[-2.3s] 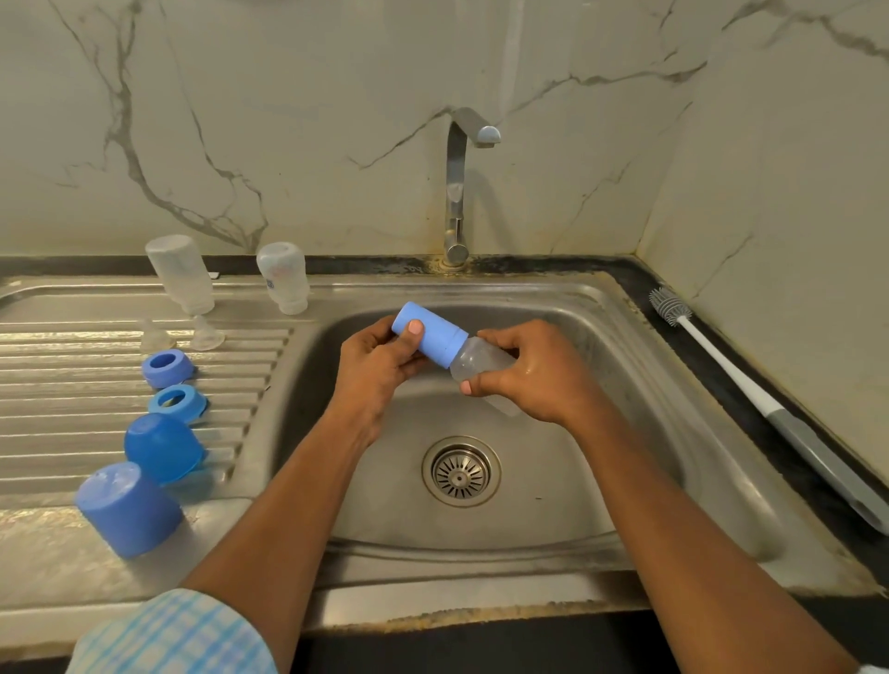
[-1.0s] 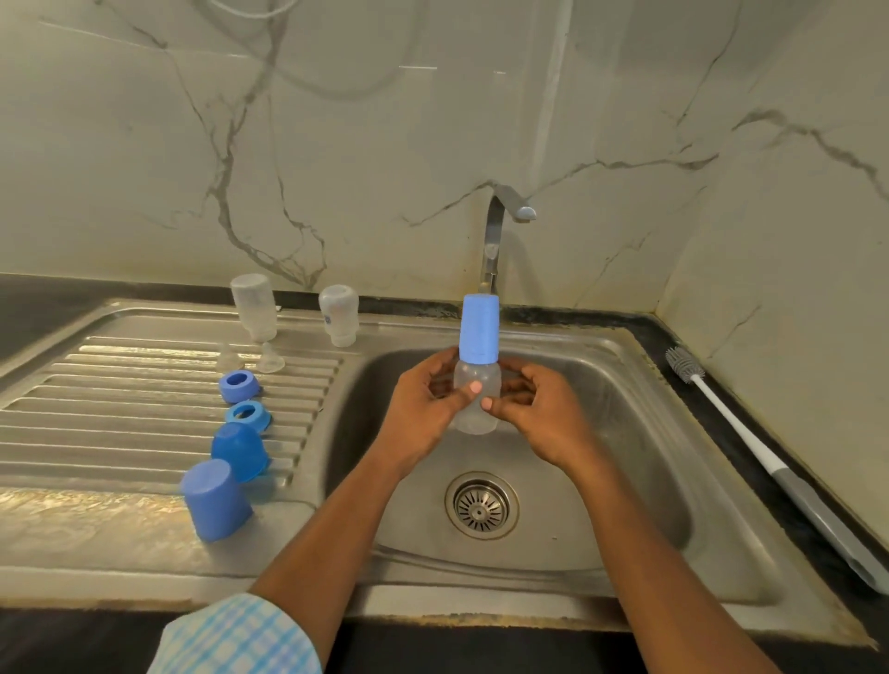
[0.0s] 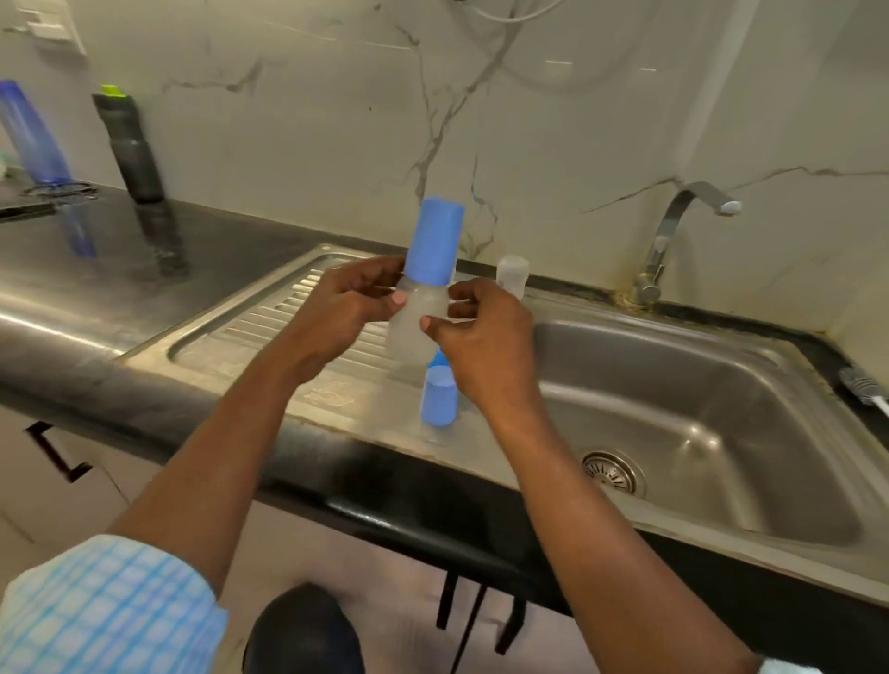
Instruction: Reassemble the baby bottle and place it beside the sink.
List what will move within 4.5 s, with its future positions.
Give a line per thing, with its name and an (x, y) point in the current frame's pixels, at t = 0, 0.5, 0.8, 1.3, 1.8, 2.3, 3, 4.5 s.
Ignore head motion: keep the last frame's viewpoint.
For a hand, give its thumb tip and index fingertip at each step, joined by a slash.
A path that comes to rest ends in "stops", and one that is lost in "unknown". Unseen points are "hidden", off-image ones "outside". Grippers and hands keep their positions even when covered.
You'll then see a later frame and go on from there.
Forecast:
baby bottle with blue cap: (425, 282) (368, 348) (365, 350) (371, 377) stops
periwinkle screw ring: (432, 324) (432, 324) (432, 324) (432, 324) (432, 324) (432, 324) (434, 318) (715, 360)
clear silicone nipple: (451, 308) (451, 308) (451, 308) (451, 308) (451, 308) (451, 308) hidden (627, 333)
left hand: (399, 302)/(417, 271) (352, 369)/(368, 334) (341, 374)/(361, 331) (438, 382)/(448, 365) (473, 296)/(488, 283) (464, 298)/(455, 281) (446, 297)/(438, 287) (622, 343)/(625, 334)
right hand: (423, 315)/(445, 294) (376, 371)/(386, 357) (372, 379)/(381, 362) (486, 367)/(489, 367) (483, 342)/(481, 337) (469, 325)/(474, 320) (433, 309)/(445, 307) (697, 355)/(704, 365)

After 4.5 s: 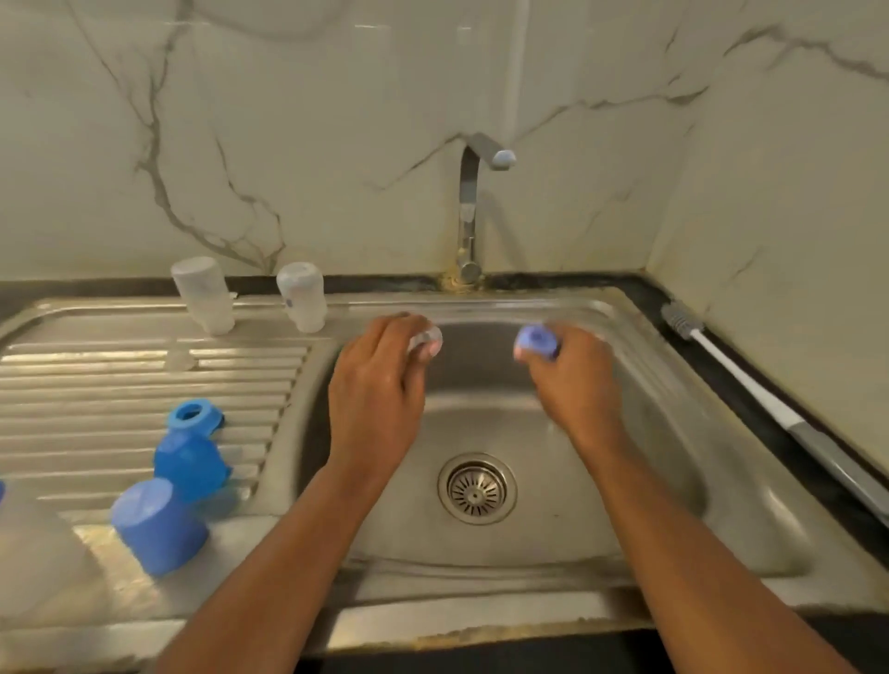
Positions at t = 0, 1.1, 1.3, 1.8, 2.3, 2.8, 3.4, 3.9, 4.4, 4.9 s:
periwinkle screw ring: (536, 342) (518, 319) (491, 352) (462, 375) (458, 372) (455, 381) (475, 399) (463, 394) (455, 389) (456, 376)
clear silicone nipple: (426, 339) (460, 381) (441, 394) (467, 372) (472, 368) (479, 377) (487, 387) (474, 384) (466, 382) (466, 358)
left hand: (421, 356)/(423, 342) (452, 388)/(461, 382) (443, 386)/(442, 377) (453, 389)/(443, 356) (447, 384)/(452, 351) (484, 402)/(477, 362) (493, 421)/(498, 382) (482, 416)/(482, 386) (479, 401)/(471, 388) (474, 381)/(462, 369)
right hand: (517, 341)/(527, 350) (500, 331)/(555, 268) (476, 365)/(498, 313) (451, 400)/(458, 354) (459, 386)/(461, 339) (467, 369)/(463, 363) (491, 371)/(486, 377) (479, 369)/(478, 379) (464, 374)/(461, 379) (437, 393)/(445, 372)

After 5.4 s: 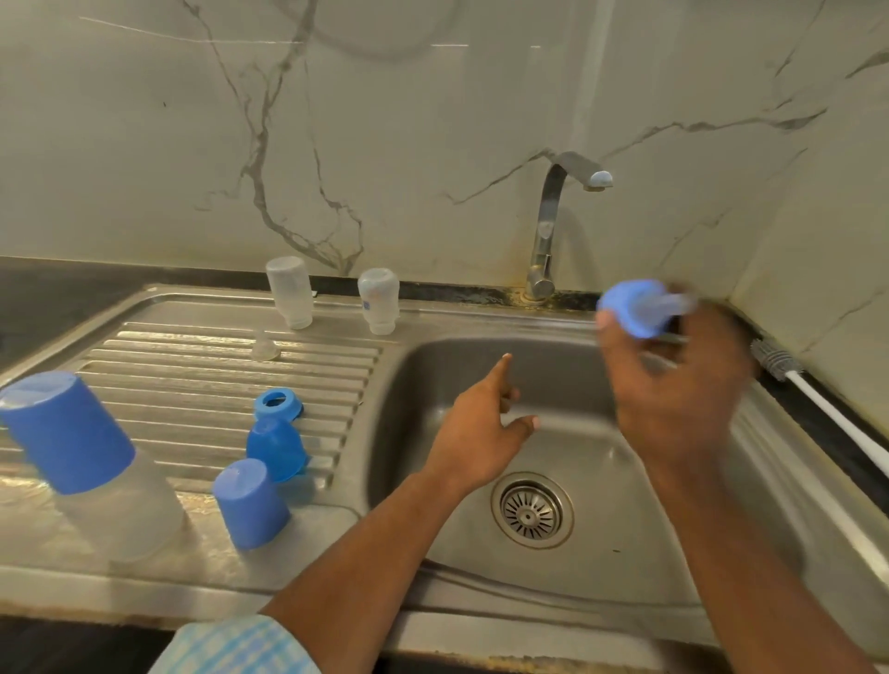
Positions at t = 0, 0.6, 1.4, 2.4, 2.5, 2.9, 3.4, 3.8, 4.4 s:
periwinkle screw ring: (635, 307) (566, 415) (528, 415) (546, 397) (554, 395) (564, 395) (629, 355) (646, 330) (601, 358)
clear silicone nipple: (670, 304) (573, 398) (536, 398) (552, 385) (554, 381) (569, 378) (633, 340) (647, 324) (627, 353)
clear baby bottle body: (290, 292) (290, 292) (290, 292) (357, 187) (441, 262) (492, 357) (520, 378) (515, 345) (505, 367)
left hand: (538, 416)/(504, 344) (505, 403)/(495, 380) (367, 245)/(357, 227) (399, 183)/(352, 184) (465, 247)/(423, 244) (513, 346)/(478, 329) (543, 390)/(504, 346) (530, 375)/(496, 322) (494, 350)/(478, 355)
right hand: (597, 318)/(616, 318) (542, 385)/(568, 406) (512, 424)/(540, 440) (531, 410)/(541, 383) (540, 404)/(546, 384) (543, 401)/(561, 402) (611, 364)/(619, 367) (624, 360)/(636, 358) (590, 353)/(599, 353)

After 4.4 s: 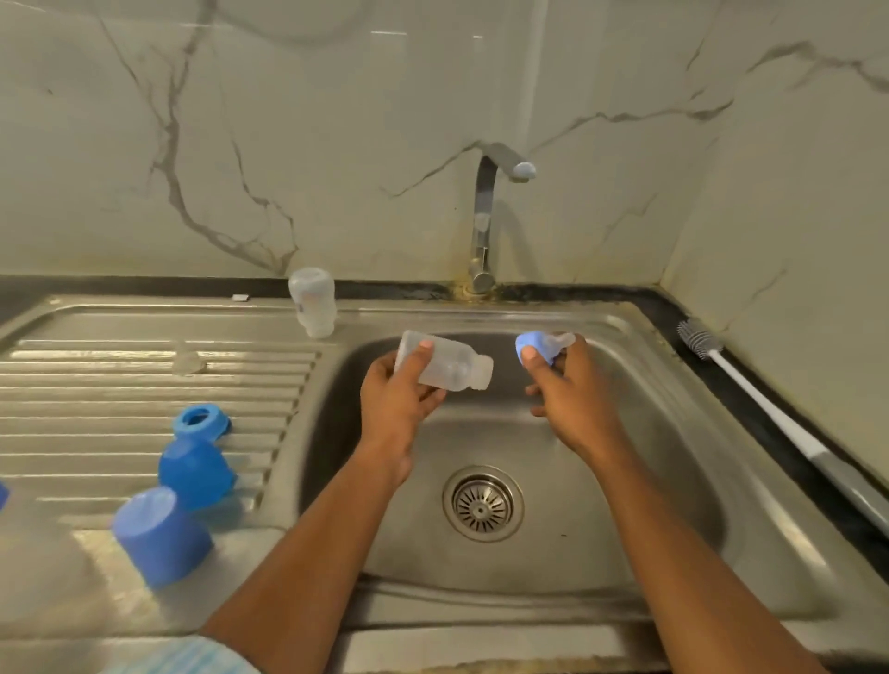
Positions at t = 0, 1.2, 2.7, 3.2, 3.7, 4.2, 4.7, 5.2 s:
periwinkle screw ring: (535, 349) (515, 356) (527, 367) (510, 363) (528, 366) (511, 371) (509, 338) (478, 345)
clear silicone nipple: (558, 342) (522, 332) (539, 345) (519, 339) (539, 348) (518, 350) (524, 312) (477, 318)
clear baby bottle body: (443, 363) (499, 398) (508, 405) (497, 400) (507, 406) (498, 407) (498, 375) (478, 386)
left hand: (429, 347)/(416, 352) (521, 427)/(509, 372) (529, 435)/(506, 373) (518, 429)/(491, 366) (527, 434)/(509, 369) (517, 437)/(507, 385) (527, 391)/(482, 351) (506, 418)/(486, 373)
right hand: (524, 344)/(532, 343) (503, 349)/(513, 353) (546, 320)/(526, 353) (539, 342)/(547, 310) (497, 375)/(519, 333) (498, 388)/(500, 343) (523, 319)/(533, 324) (461, 391)/(472, 355)

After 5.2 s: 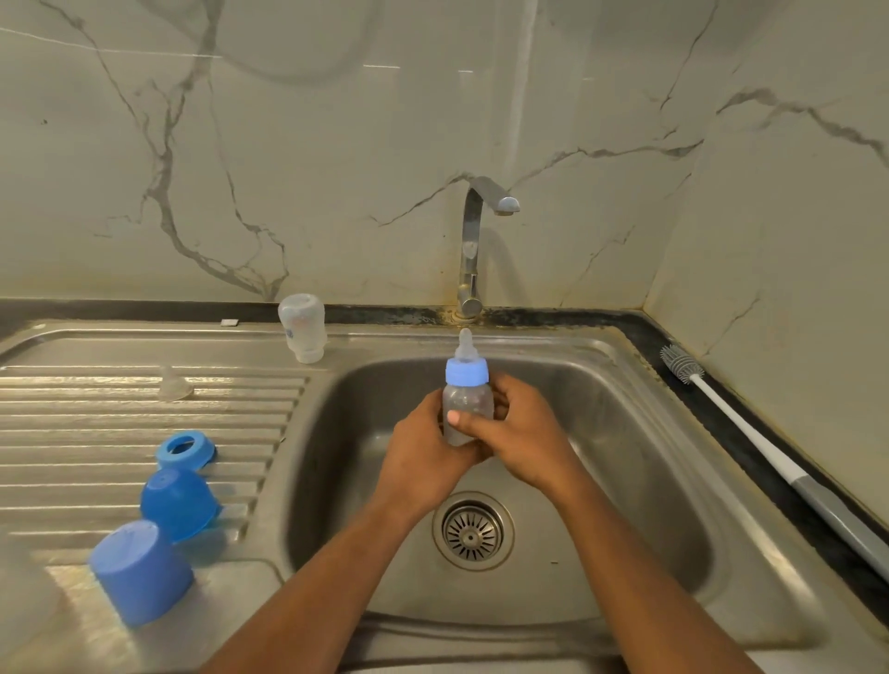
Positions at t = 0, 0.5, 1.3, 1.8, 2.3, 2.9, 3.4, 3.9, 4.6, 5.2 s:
periwinkle screw ring: (467, 371) (438, 398) (425, 417) (451, 400) (483, 380) (488, 379) (452, 404) hidden hidden hidden
clear silicone nipple: (465, 345) (428, 373) (413, 393) (443, 376) (478, 355) (479, 354) (437, 396) hidden hidden hidden
clear baby bottle body: (467, 413) (454, 443) (446, 464) (467, 447) (491, 428) (504, 426) (483, 420) (481, 426) (413, 458) (112, 596)
periwinkle bottle cap: (140, 571) (140, 571) (139, 567) (350, 408) (397, 320) (426, 438) (408, 385) (432, 394) (402, 371) (82, 482)
left hand: (494, 445)/(475, 399) (404, 419)/(399, 396) (194, 567)/(97, 550) (374, 405)/(350, 381) (419, 358)/(399, 336) (435, 443)/(426, 445) (397, 370)/(397, 375) (420, 386)/(415, 368) (386, 409)/(392, 399) (24, 566)/(44, 542)
right hand: (449, 417)/(460, 382) (432, 450)/(442, 397) (424, 472)/(427, 414) (444, 450)/(456, 401) (467, 421)/(488, 395) (476, 415)/(496, 392) (459, 449)/(466, 396) (452, 449)/(459, 399) (420, 477)/(419, 411) (102, 634)/(123, 503)

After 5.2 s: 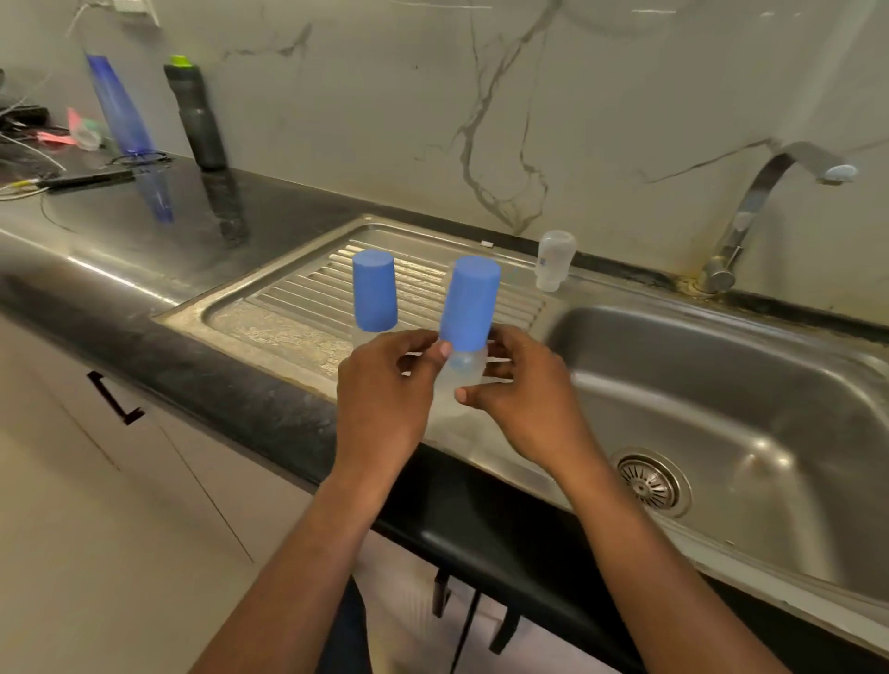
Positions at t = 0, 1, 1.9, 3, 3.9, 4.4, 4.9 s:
clear baby bottle body: (460, 377) (430, 381) stops
periwinkle bottle cap: (469, 303) (430, 323) stops
bright blue screw ring: (462, 323) (462, 323) (463, 318) (492, 295) (766, 375) (790, 333) (805, 340)
clear silicone nipple: (454, 278) (454, 278) (454, 278) (439, 219) (656, 374) (684, 395) (687, 374)
left hand: (440, 337)/(439, 331) (478, 377)/(478, 361) (450, 226)/(453, 218) (435, 216)/(439, 216) (668, 365)/(660, 376) (688, 363)/(689, 357) (671, 371)/(675, 367)
right hand: (453, 394)/(471, 328) (482, 385)/(501, 332) (458, 307)/(484, 294) (484, 297)/(495, 282) (750, 374)/(771, 352) (768, 354)/(779, 351) (791, 355)/(810, 336)

